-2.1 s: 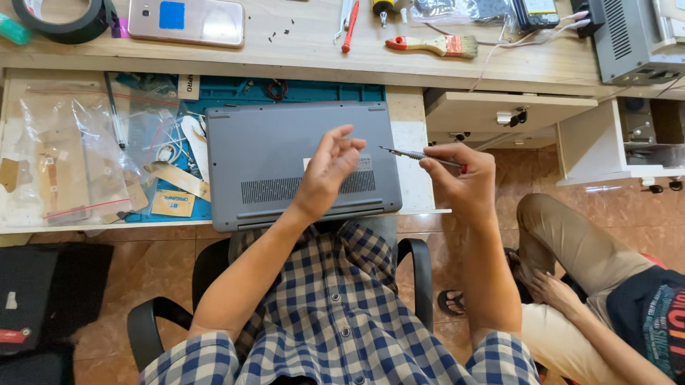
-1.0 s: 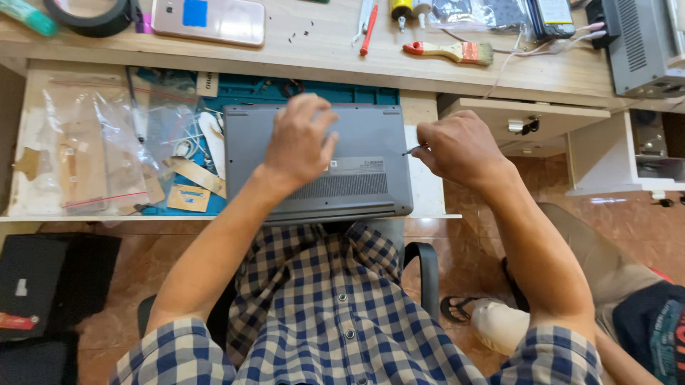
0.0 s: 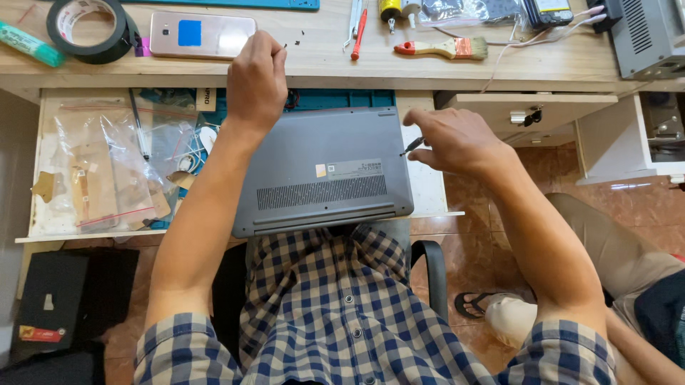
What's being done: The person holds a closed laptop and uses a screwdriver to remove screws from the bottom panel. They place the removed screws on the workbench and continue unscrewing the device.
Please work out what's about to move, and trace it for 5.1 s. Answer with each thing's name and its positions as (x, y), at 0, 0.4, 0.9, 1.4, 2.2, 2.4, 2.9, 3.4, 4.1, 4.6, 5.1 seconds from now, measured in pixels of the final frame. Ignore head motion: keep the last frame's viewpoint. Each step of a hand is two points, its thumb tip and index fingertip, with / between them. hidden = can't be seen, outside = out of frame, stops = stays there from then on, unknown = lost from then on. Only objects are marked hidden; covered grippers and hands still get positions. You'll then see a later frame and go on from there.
silver precision screwdriver: (415, 143) (406, 150) (416, 144) (416, 144) (418, 145) (416, 144) (327, 142) (264, 160) (235, 158) (226, 162) hidden
tiny black screw: (285, 46) hidden hidden hidden hidden hidden hidden (233, 170) (206, 178) (209, 179) hidden
left hand: (281, 50)/(276, 60) (284, 125)/(276, 118) (261, 156)/(258, 152) (274, 162)/(272, 157) (275, 163)/(276, 164) (272, 164)/(276, 165) (243, 164)/(223, 155) (223, 171)/(204, 163) (198, 200)/(188, 188) (234, 213)/(228, 202) (234, 215)/(228, 202)
right hand: (412, 157)/(409, 124) (411, 144)/(427, 142) (417, 154)/(417, 126) (418, 147)/(425, 140) (411, 150)/(420, 137) (412, 147)/(423, 140) (323, 150)/(318, 135) (259, 165)/(255, 158) (238, 154)/(230, 152) (227, 166)/(223, 162) (212, 168)/(231, 160)

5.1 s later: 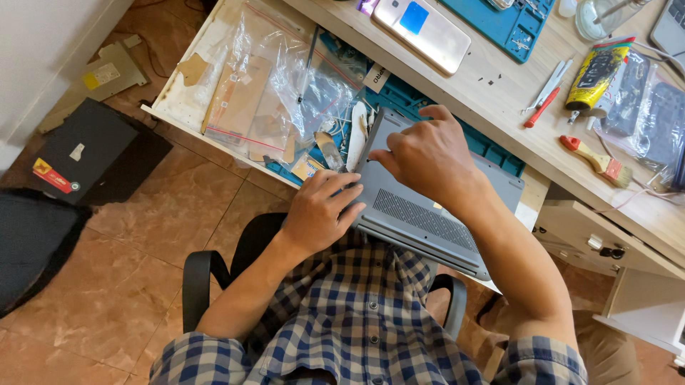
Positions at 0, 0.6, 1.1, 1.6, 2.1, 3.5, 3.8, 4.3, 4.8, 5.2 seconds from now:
silver precision screwdriver: hidden hidden hidden hidden hidden (449, 125) (451, 108) (434, 97) (414, 103) hidden
tiny black screw: hidden hidden (492, 82) hidden hidden (401, 111) (416, 107) (397, 106) hidden hidden
left hand: (361, 201)/(364, 188) (466, 56)/(473, 49) (484, 84)/(486, 83) (517, 28)/(507, 30) (376, 91)/(369, 87) (383, 108)/(389, 85) (401, 179)/(395, 164) (393, 181)/(392, 169) stops
right hand: (378, 154)/(395, 155) (402, 156)/(391, 160) (395, 158)/(393, 166) (398, 157)/(390, 162) (387, 142)/(383, 154) (449, 130)/(452, 119) (451, 110)/(451, 102) (423, 101)/(424, 98) (413, 104)/(419, 110) (403, 106)/(410, 102)

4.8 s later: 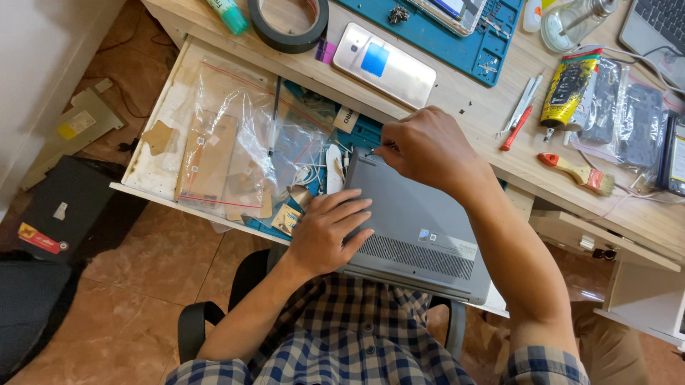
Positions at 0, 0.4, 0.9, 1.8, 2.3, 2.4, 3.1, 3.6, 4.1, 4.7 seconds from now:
silver precision screwdriver: (385, 147) hidden hidden (378, 146) hidden hidden hidden hidden hidden (479, 242)
left hand: (372, 229)/(370, 214) (371, 229)/(371, 213) (371, 230)/(371, 214) (372, 230)/(372, 216) (374, 231)/(371, 217) (374, 231)/(372, 217) (376, 231)/(373, 219) (376, 232)/(373, 222) (376, 222)/(374, 217) (466, 118)/(463, 105)
right hand: (384, 148)/(391, 153) (374, 152)/(381, 147) (367, 149)/(392, 143) (379, 159)/(376, 136) (377, 150)/(391, 138) (374, 158)/(381, 134) (379, 152)/(391, 142) (375, 149)/(390, 141) (378, 153)/(389, 146) (476, 245)/(481, 238)

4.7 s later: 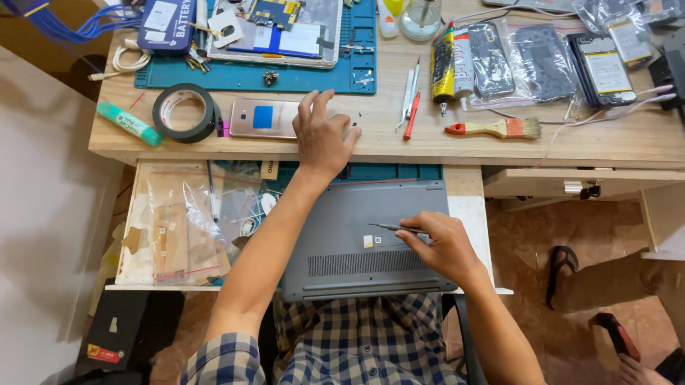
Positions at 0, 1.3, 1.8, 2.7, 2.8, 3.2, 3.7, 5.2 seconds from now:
silver precision screwdriver: (401, 229) (370, 205) (355, 189) (334, 180) (333, 180) (334, 180) (331, 182) (319, 186)
tiny black screw: hidden (336, 198) (314, 193) stops
left hand: (355, 129)/(347, 121) (333, 199)/(325, 175) (307, 214)/(305, 213) (326, 246)/(323, 235) stops
right hand: (400, 232)/(401, 225) (367, 209)/(367, 203) (356, 189)/(355, 184) (333, 183)/(332, 178) (333, 182)/(331, 177) (334, 182)/(333, 177) (329, 184)/(331, 180) (315, 179)/(336, 174)

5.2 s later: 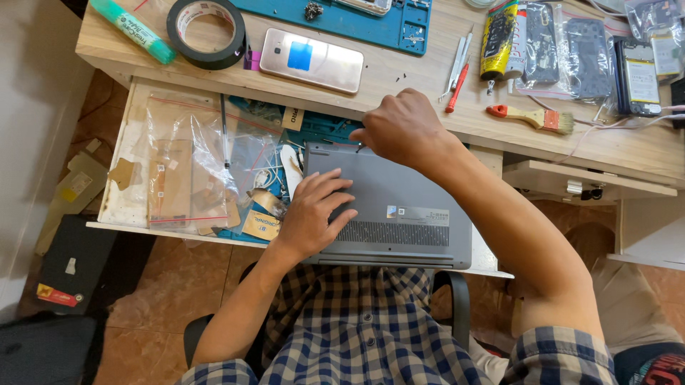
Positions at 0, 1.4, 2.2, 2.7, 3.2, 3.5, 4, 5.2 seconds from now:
silver precision screwdriver: (361, 144) hidden hidden hidden hidden hidden hidden (498, 155)
grey laptop: (386, 206) (392, 211) (390, 209) (392, 210) (394, 210) (394, 210) (396, 210) (426, 211)
left hand: (357, 210)/(353, 201) (400, 77)/(399, 81) (322, 148)/(327, 144) (335, 134)/(340, 130) (335, 125)/(342, 126) (337, 128)/(341, 127) (336, 130)/(341, 121) (436, 147)/(437, 106)
right hand: (359, 135)/(380, 134) (385, 148)/(379, 156) (357, 139)/(368, 130) (357, 150)/(369, 131) (364, 152)/(364, 129) (366, 141)/(367, 125) (367, 142)/(371, 125) (494, 155)/(495, 147)

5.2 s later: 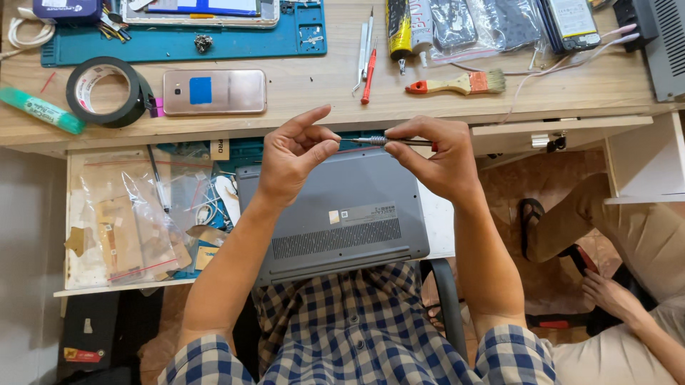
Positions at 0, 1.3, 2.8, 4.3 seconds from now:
silver precision screwdriver: (391, 141) (387, 144) hidden (366, 149)
tiny black screw: (341, 140) (357, 154) hidden (360, 154)
left hand: (338, 146)/(327, 105) (331, 185)/(327, 155) (311, 92)/(312, 81) (319, 158)/(317, 161)
right hand: (388, 142)/(384, 134) (388, 146)/(382, 140) (368, 148)/(377, 134) (370, 141)/(390, 136)

